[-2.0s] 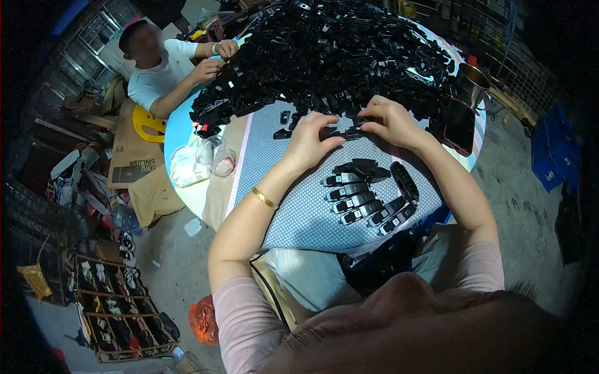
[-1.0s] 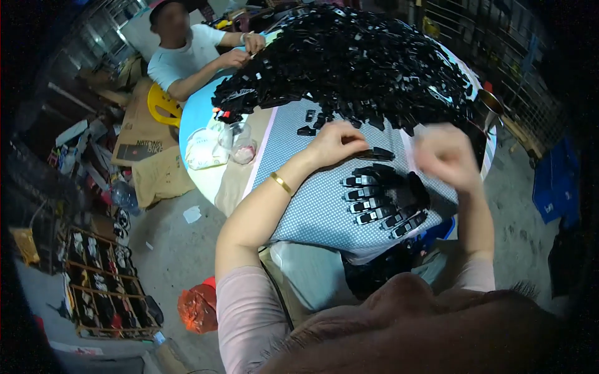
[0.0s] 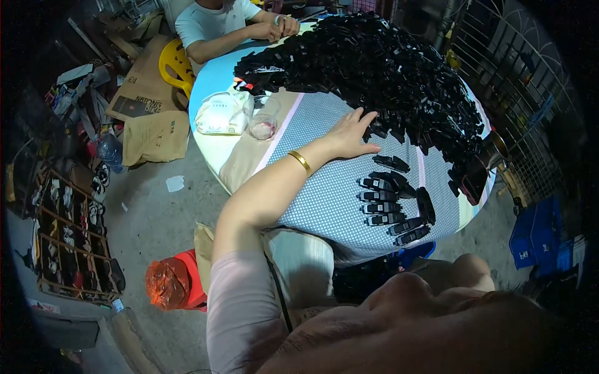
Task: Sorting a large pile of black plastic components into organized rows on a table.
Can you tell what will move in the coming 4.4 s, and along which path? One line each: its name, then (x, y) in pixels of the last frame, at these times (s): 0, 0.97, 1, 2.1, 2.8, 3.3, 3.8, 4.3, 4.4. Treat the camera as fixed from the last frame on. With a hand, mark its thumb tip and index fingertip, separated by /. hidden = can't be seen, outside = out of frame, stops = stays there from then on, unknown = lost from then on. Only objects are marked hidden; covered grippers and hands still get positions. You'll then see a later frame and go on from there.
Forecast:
black plastic buckle: hidden hidden hidden (385, 140) (393, 123) (410, 146) stops
left hand: (376, 151)/(372, 112) (341, 108)/(341, 98) (341, 106)/(340, 95) (368, 128)/(366, 138) (372, 126)/(362, 106) (363, 150)/(367, 140) (364, 153)/(361, 141) stops
right hand: (436, 263)/(434, 256) (396, 164)/(394, 154) (393, 162)/(392, 154) (389, 146)/(379, 136) (392, 159)/(389, 148) (386, 152)/(388, 140) (392, 154)/(391, 141) (395, 160)/(392, 149) (396, 158)/(395, 147)

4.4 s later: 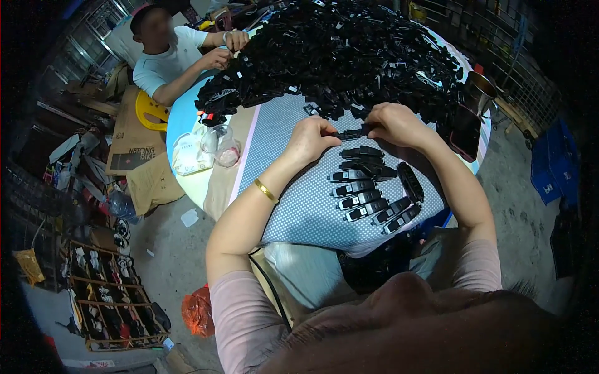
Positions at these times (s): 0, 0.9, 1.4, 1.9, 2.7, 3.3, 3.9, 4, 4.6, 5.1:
black plastic buckle: (349, 135) (365, 149) (377, 174) stops
black plastic buckle: hidden hidden (346, 116) (348, 138) (344, 136) (345, 135) (376, 164) stops
black plastic buckle: hidden hidden hidden hidden hidden hidden hidden (350, 113) (361, 136) (358, 134)
left hand: (337, 145)/(330, 132) (354, 153)/(352, 146) (353, 138)/(344, 109) (344, 143)/(341, 128) (339, 145)/(336, 133) (342, 145)/(336, 135) (351, 133)/(346, 111) (347, 128)/(340, 105) (345, 149)/(340, 136) (346, 144)/(341, 133)
right hand: (372, 137)/(368, 125) (363, 117)/(364, 107) (356, 110)/(353, 97) (361, 129)/(353, 116) (354, 141)/(348, 126) (352, 142)/(351, 131) (376, 90)/(375, 79) (365, 110)/(360, 96) (385, 119)/(387, 112) (362, 140)/(357, 125)

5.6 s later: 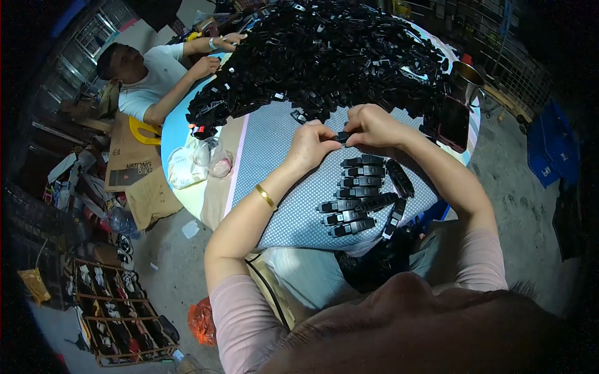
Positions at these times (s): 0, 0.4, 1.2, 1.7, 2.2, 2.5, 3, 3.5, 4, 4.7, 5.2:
black plastic buckle: (341, 137) (370, 153) (370, 153) (370, 153) (370, 153) (370, 153) (370, 153) (370, 153) (370, 153) hidden hidden
black plastic buckle: hidden hidden (357, 116) (341, 126) (337, 140) (338, 137) (350, 146) (362, 163) stops
left hand: (335, 147)/(330, 139) (339, 135)/(336, 125) (326, 131)/(326, 118) (327, 138)/(323, 131) (323, 144)/(331, 133) (328, 145)/(324, 134) (339, 159)/(333, 151) (322, 119)/(312, 100) (329, 102)/(340, 91) (325, 136)/(316, 128) (328, 152)/(323, 141)
right hand: (349, 146)/(348, 132) (353, 112)/(354, 95) (357, 120)/(349, 111) (344, 136)/(338, 117) (358, 134)/(358, 122) (352, 141)/(351, 130) (347, 136)/(351, 130) (351, 119)/(350, 107) (355, 125)/(353, 114) (345, 153)/(341, 153) (346, 143)/(340, 132)

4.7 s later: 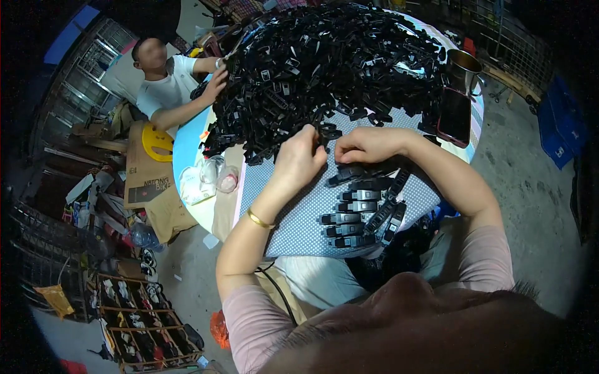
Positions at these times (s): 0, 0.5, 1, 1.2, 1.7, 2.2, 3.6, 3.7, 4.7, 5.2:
black plastic buckle: (318, 142) (324, 151) (324, 153) (336, 164) (337, 174) stops
black plastic buckle: hidden hidden hidden hidden hidden (334, 147) (346, 164) stops
left hand: (320, 145)/(310, 138) (327, 161)/(321, 149) (329, 159)/(322, 151) (330, 157)/(327, 147) (275, 102)/(281, 93) (329, 155)/(324, 146) (282, 118)/(275, 114) (276, 119)/(266, 115) (327, 153)/(325, 143) (326, 154)/(321, 144)
right hand: (342, 160)/(338, 160) (343, 149)/(336, 139) (342, 157)/(338, 145) (346, 161)/(343, 151) (343, 143)/(343, 136) (353, 128)/(341, 122) (332, 138)/(327, 126) (331, 139)/(326, 126) (354, 132)/(349, 123) (355, 139)/(349, 131)

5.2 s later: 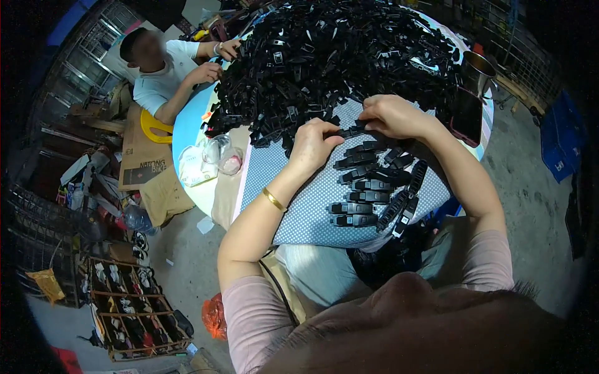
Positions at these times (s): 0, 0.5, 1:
black plastic buckle: (349, 133) (355, 140) (357, 149)
left hand: (339, 141)/(333, 131) (343, 144)/(341, 134) (274, 113)/(262, 102)
right hand: (369, 128)/(363, 119) (362, 140)/(358, 131) (342, 132)/(330, 121)

